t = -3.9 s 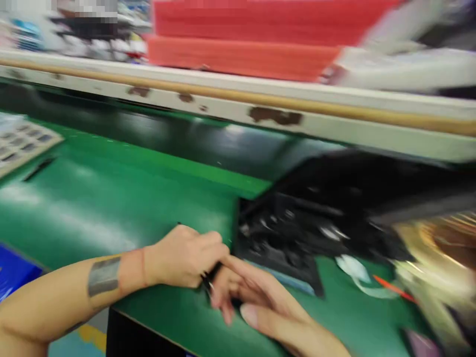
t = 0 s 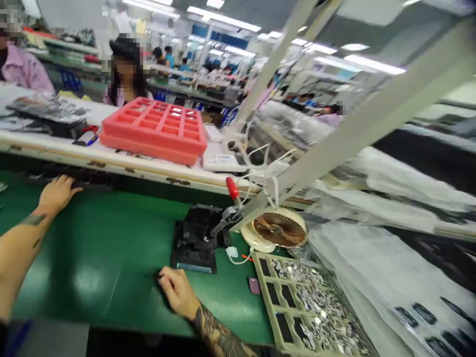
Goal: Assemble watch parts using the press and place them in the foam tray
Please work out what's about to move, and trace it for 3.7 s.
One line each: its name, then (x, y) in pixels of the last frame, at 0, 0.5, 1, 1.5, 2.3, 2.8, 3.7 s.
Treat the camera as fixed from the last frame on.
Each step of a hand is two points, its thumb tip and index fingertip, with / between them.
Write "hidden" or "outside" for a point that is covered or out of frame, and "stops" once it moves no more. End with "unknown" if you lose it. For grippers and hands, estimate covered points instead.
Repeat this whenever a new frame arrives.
dark gray foam tray: (74, 179) (88, 203) (81, 236) (84, 225) stops
metal tweezers: hidden (163, 277) (180, 271) (240, 299) (236, 306) (198, 297) (219, 314)
silver watch case with yellow interior: hidden (113, 220) (113, 220) (115, 254) (148, 243) (188, 287) (187, 294)
left hand: (85, 187)/(79, 188) (88, 230)/(81, 222) (86, 280)/(86, 266) (116, 250)/(113, 247) (153, 241)/(154, 244) (194, 289)/(188, 285) (192, 293)/(192, 290)
right hand: (162, 279)/(162, 290) (162, 285)/(159, 286) (179, 291)/(175, 284) (225, 299)/(225, 292) (224, 300)/(223, 295) (197, 299)/(195, 291) (209, 304)/(205, 298)

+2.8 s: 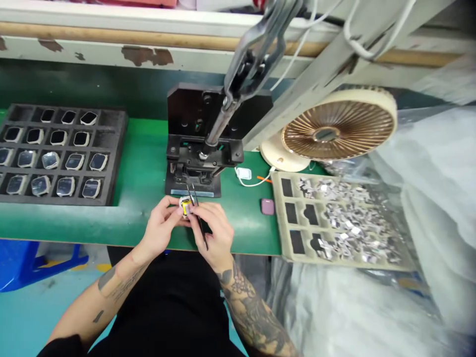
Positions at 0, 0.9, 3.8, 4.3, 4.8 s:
metal tweezers: (198, 215) (221, 228) (226, 210) stops
silver watch case with yellow interior: (186, 207) (185, 213) hidden (209, 223) (216, 224)
tiny silver component: hidden hidden hidden (275, 237) (237, 224)
right hand: (193, 217)/(187, 210) (207, 221)/(202, 216) (344, 258)/(334, 252) (280, 235)/(280, 231) (242, 225)/(246, 213)

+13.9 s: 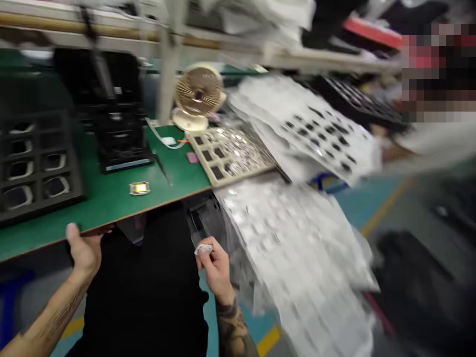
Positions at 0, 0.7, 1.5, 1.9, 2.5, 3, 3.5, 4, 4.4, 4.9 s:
silver watch case with yellow interior: (139, 188) (146, 186) (111, 162) (119, 181) (109, 160) (119, 158) (135, 159) (127, 148) (120, 139) hidden
white watch back cover: (204, 249) (152, 149) (123, 143) (142, 162) (111, 145) (116, 151) (135, 155) (126, 145) (119, 137) hidden
press lever with red grip: hidden outside outside outside outside outside outside outside outside (119, 98)
left hand: (80, 214)/(111, 220) (144, 184)/(144, 181) (111, 151)/(113, 149) (117, 172)/(116, 172) (111, 155)/(112, 148) (113, 154)/(116, 148) (130, 161)/(132, 143) (134, 155)/(133, 147) (132, 165)/(130, 156) (59, 157)/(49, 164)
right hand: (201, 245)/(198, 253) (150, 148)/(148, 150) (128, 149)/(123, 142) (148, 169)/(142, 159) (121, 156)/(105, 137) (125, 155)/(118, 139) (136, 150)/(135, 158) (150, 99)/(145, 97) outside (106, 97)/(95, 71)

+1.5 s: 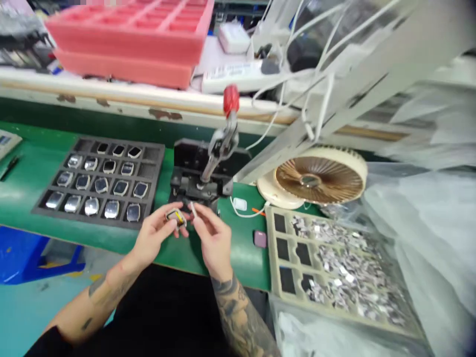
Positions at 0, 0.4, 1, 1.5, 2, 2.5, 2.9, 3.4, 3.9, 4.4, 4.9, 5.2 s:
metal tweezers: (219, 228) (219, 228) (219, 228) (219, 228) (219, 228) (219, 228) (219, 228) (219, 228) (219, 228) (219, 228) (220, 233) (224, 239)
silver watch case with yellow interior: (176, 218) (176, 238) (176, 215) (184, 223) (197, 226) (194, 210) (192, 197) hidden hidden hidden hidden hidden
silver watch case with yellow interior: (140, 189) (140, 189) (140, 189) (140, 189) (140, 189) (140, 189) (140, 189) (140, 186) (182, 226) (221, 246) (207, 235) (194, 230)
white watch back cover: (193, 209) (202, 237) (183, 215) (184, 219) (199, 224) (195, 207) (192, 195) hidden hidden hidden hidden hidden
press lever with red grip: (231, 99) (231, 99) (231, 99) (231, 99) (231, 99) (231, 99) (230, 90) (209, 190) (195, 180) stops
left hand: (181, 222)/(182, 210) (177, 241)/(176, 231) (179, 218)/(182, 206) (181, 222)/(186, 212) (192, 228)/(201, 216) (198, 208)/(201, 198) (192, 231)/(194, 217) (144, 188)/(136, 187) (193, 235)/(192, 229) (230, 251)/(225, 246) (216, 236)/(212, 231) (201, 231)/(197, 224)
right hand: (195, 221)/(194, 209) (204, 247)/(203, 235) (186, 224)/(181, 210) (190, 226)/(191, 211) (202, 221)/(198, 224) (241, 202)/(236, 197) (253, 93)/(228, 67) (198, 188)/(199, 171) (286, 264)/(279, 253) (319, 344)/(310, 338) (226, 248)/(227, 233) (226, 239)/(218, 227)

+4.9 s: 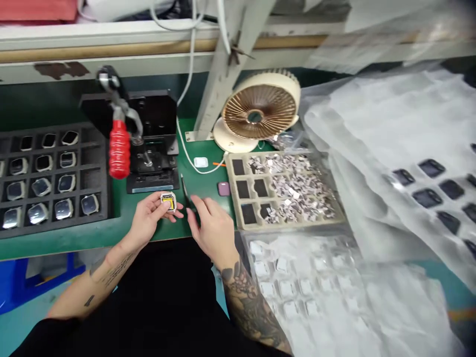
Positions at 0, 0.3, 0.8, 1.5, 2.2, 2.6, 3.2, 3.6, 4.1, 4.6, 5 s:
metal tweezers: (187, 196) (187, 201) (187, 211) (193, 209) (220, 162) (190, 197) (185, 191) stops
silver watch case with yellow interior: (168, 202) (154, 203) (155, 202) (151, 197) (153, 197) (156, 201) (158, 202) (158, 205) (169, 207) (164, 206) (160, 208)
tiny silver component: hidden hidden hidden hidden hidden hidden hidden (278, 209) (177, 205) (171, 203) (165, 204)
left hand: (174, 200)/(175, 197) (159, 201)/(159, 196) (158, 204)/(159, 191) (154, 198)/(156, 185) (155, 197)/(157, 188) (158, 203)/(156, 188) (164, 205)/(157, 187) (162, 206)/(160, 202) (172, 208)/(177, 206) (164, 207)/(170, 204) (165, 210)/(170, 205)
right hand: (190, 208)/(189, 194) (185, 200)/(177, 192) (170, 209)/(164, 201) (179, 204)/(177, 198) (211, 157)/(206, 150) (186, 206)/(194, 187) (275, 212)/(268, 215) (282, 208)/(279, 202) (185, 203)/(183, 199) (172, 203)/(170, 201) (168, 202)/(164, 200)

